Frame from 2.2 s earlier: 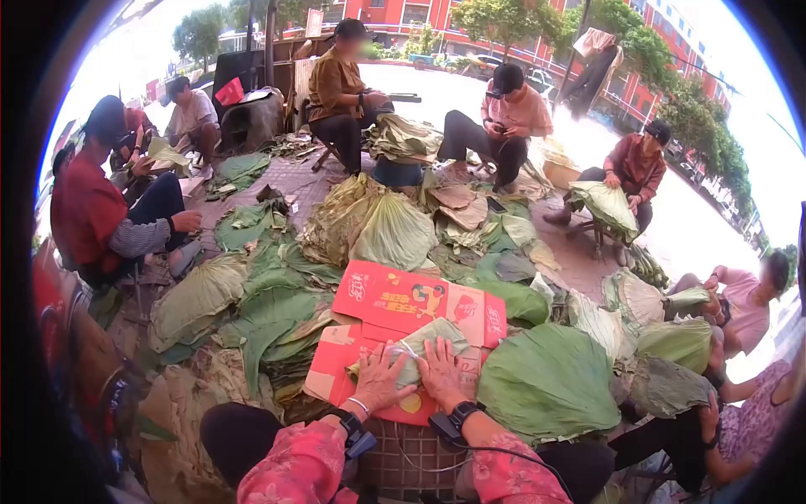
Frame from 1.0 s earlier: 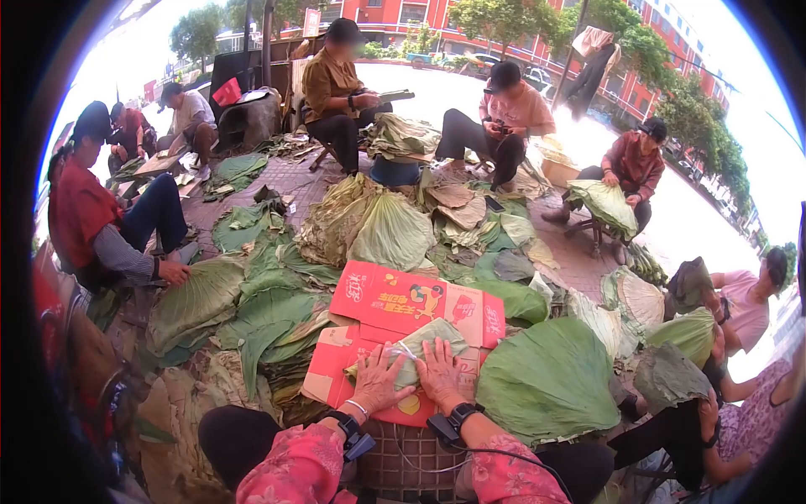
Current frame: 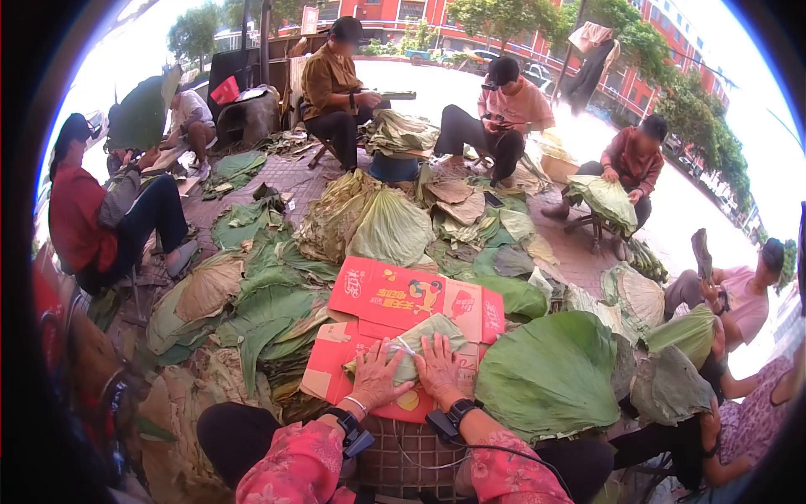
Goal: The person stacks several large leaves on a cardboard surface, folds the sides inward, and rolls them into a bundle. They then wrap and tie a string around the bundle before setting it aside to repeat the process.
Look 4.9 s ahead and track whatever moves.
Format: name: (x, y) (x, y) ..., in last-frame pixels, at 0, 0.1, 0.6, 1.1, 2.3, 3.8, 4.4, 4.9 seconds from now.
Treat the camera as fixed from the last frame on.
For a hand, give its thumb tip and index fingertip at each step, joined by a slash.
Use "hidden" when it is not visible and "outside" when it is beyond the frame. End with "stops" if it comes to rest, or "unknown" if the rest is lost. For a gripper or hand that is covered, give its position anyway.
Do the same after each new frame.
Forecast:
tied pale green leaf bundle: (411, 348) (411, 348) (411, 348) (401, 351) (414, 391) outside outside outside
large green lotus leaf: (548, 374) (548, 374) (548, 374) (548, 374) (548, 374) (548, 374) (546, 378) (553, 351)
left hand: (410, 385)/(401, 350) (410, 385)/(402, 349) (409, 384)/(401, 350) (422, 377)/(401, 344) (413, 394)/(408, 375) (433, 415)/(439, 409) (439, 427)/(442, 419) (453, 422)/(455, 414)
right hand: (416, 358)/(426, 338) (416, 358)/(426, 338) (417, 358)/(426, 337) (422, 334)/(433, 313) (422, 393)/(455, 375) outside (610, 421)/(611, 403) (638, 345)/(639, 347)

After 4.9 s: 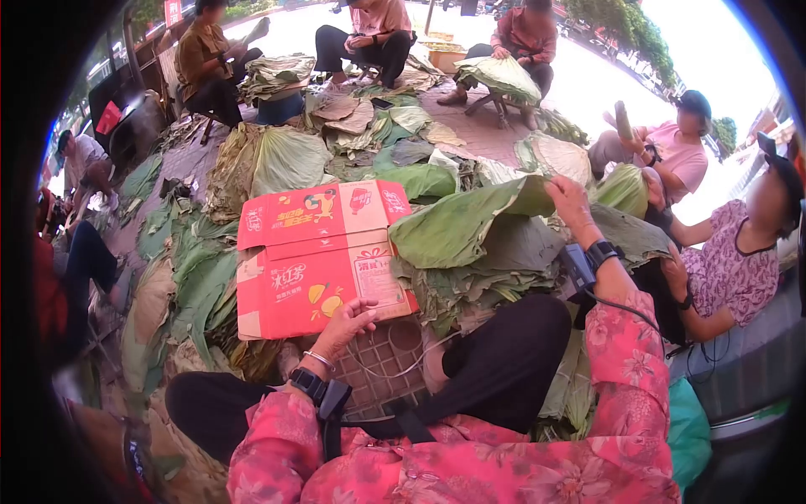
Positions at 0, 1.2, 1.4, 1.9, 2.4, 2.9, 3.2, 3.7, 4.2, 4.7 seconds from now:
large green lotus leaf: (472, 220) (325, 252) (319, 248) stops
gray-brown lotus leaf: (523, 249) (523, 249) (523, 249) (493, 227) (493, 227) (487, 147) (325, 183) (319, 243) (327, 244) (320, 234)
left hand: (373, 312)/(377, 304) (275, 296)/(240, 286) (285, 296)/(251, 273) (320, 306)/(302, 275) (322, 310)/(311, 283) (325, 305)/(314, 284) (297, 280)/(299, 276) (287, 294)/(253, 286) (339, 323)/(328, 289) (335, 311)/(329, 289)
right hand: (547, 184)/(550, 187) (340, 321)/(332, 293) (448, 261)/(437, 232) (547, 270)/(542, 261) (539, 267)/(534, 253) (512, 106)/(517, 105) (329, 243)/(333, 235) (325, 314)/(322, 291) (416, 270)/(402, 250) (515, 267)/(508, 250)

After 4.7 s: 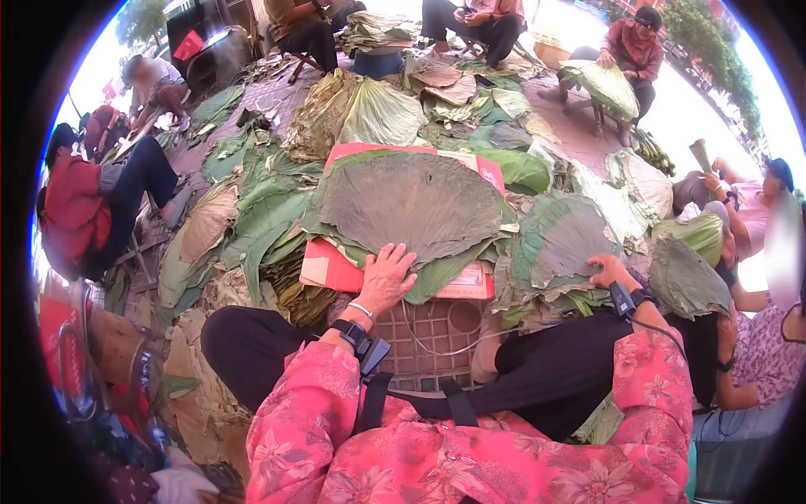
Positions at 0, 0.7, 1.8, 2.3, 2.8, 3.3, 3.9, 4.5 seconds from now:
torn gray-brown lotus leaf: (567, 242) (566, 240) (570, 167) (426, 230) (421, 222) (419, 235) (406, 236) (406, 236)
left hand: (412, 277)/(412, 254) (422, 294)/(424, 279) (430, 306)/(431, 276) (392, 244)/(392, 246) (385, 253)/(381, 255) (369, 234)/(364, 242) (395, 247)/(377, 219) (398, 252)/(379, 226)
right hand: (592, 281)/(590, 262) (592, 281)/(591, 263) (603, 151)/(605, 149) (409, 274)/(406, 263) (426, 256)/(431, 225) (423, 270)/(427, 241) (425, 274)/(425, 243) (418, 262)/(418, 231)

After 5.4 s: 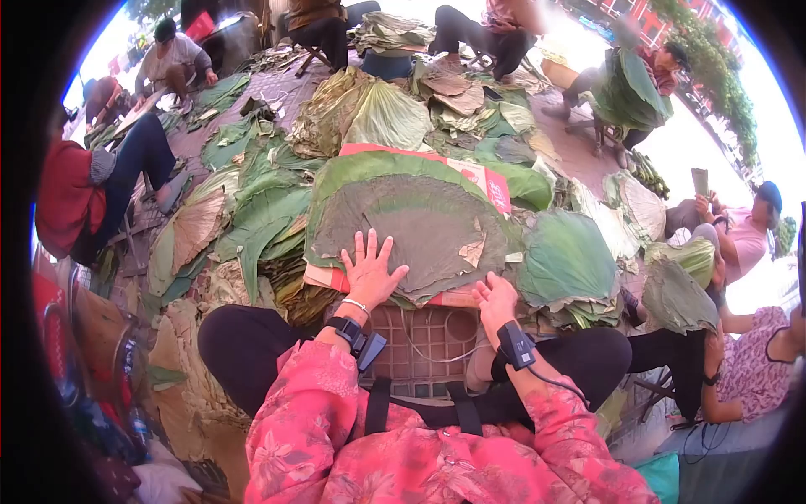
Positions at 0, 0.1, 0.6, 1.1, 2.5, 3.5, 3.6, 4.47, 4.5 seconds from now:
large green lotus leaf: (403, 210) (403, 210) (395, 211) (376, 209) (377, 217) (372, 221) (370, 220) (392, 213) (392, 213)
gray-brown lotus leaf: (405, 202) (405, 202) (397, 202) (352, 204) (347, 209) (347, 211) (346, 210) hidden hidden
torn gray-brown lotus leaf: (413, 246) (413, 246) (407, 241) (357, 231) (350, 232) (353, 239) (352, 238) hidden hidden
left hand: (405, 270)/(389, 238) (403, 271)/(387, 240) (402, 270)/(384, 239) (401, 268)/(380, 239) (390, 274)/(387, 252) (333, 254)/(323, 259) (333, 253)/(312, 253) (416, 258)/(398, 230) (416, 257)/(397, 229)
right hand: (491, 270)/(494, 274) (483, 267)/(489, 272) (459, 249)/(482, 241) (426, 263)/(417, 243) (405, 223)/(415, 197) unknown

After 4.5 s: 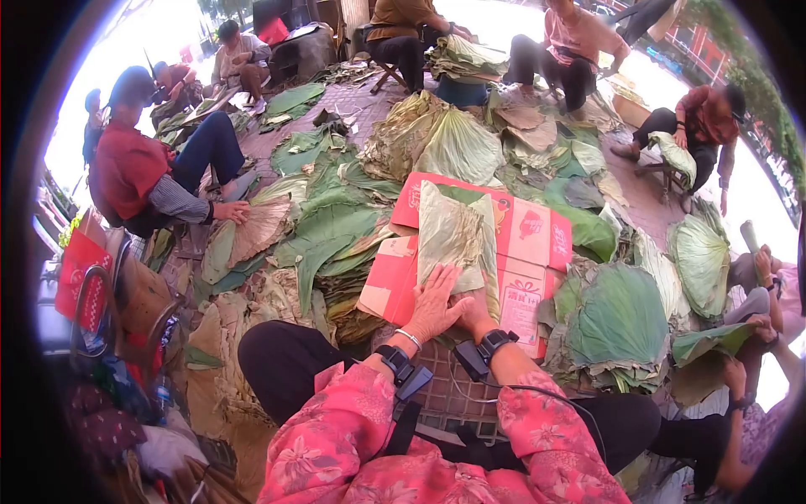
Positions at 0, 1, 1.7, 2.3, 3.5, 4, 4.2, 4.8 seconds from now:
left hand: (471, 301)/(457, 270) (451, 308)/(445, 283) (420, 278)/(408, 254) (451, 241)/(445, 221) (427, 285)/(418, 271) (474, 293)/(466, 278) (472, 300)/(470, 284) (477, 312)/(478, 286)
right hand: (439, 298)/(443, 270) (446, 261)/(456, 241) (434, 282)/(436, 255) (427, 282)/(439, 251) (446, 297)/(448, 277) (490, 258)/(474, 255) (486, 259)/(474, 259) (481, 251)/(490, 232)

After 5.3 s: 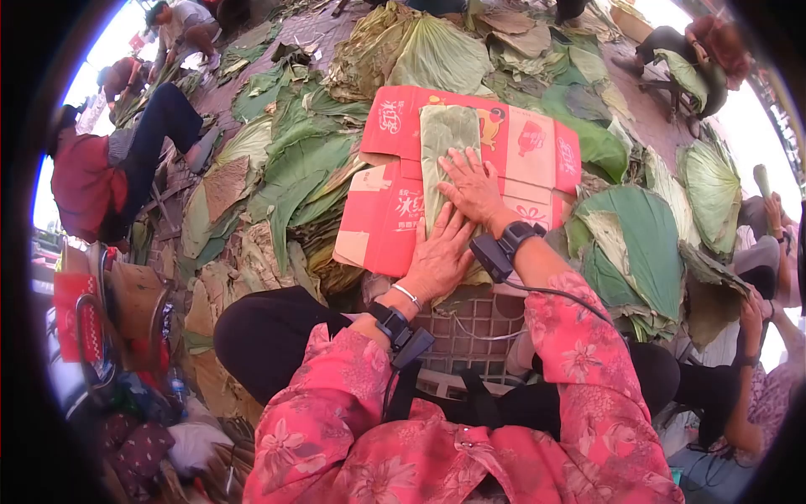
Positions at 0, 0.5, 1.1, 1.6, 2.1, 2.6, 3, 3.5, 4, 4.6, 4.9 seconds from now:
large green lotus leaf: (451, 186) (455, 207) (455, 191) (408, 182) (479, 195) (474, 201) (473, 217) stops
white string: (485, 338) (500, 362) (501, 312) (550, 249) (450, 291) (476, 225) (424, 187) (491, 176) (473, 246) (442, 217) (447, 213)
left hand: (469, 254)/(473, 216) (473, 247)/(470, 224) (451, 216)/(419, 181) (414, 214)/(418, 185) (483, 247)/(496, 225) (468, 232)/(453, 200) (466, 222)/(477, 208) (491, 220)/(486, 209) (486, 218)/(492, 226) (482, 215)/(491, 212) (482, 219)/(488, 218)
right hand: (441, 187)/(444, 160) (492, 359)/(492, 349) (498, 318)/(497, 317) (548, 248)/(547, 252) (520, 246)/(515, 244) (495, 229)/(494, 218) (471, 234)/(477, 218) (479, 215)/(475, 200) (494, 215)/(490, 205) (490, 211)/(488, 213) (492, 229)/(493, 227)

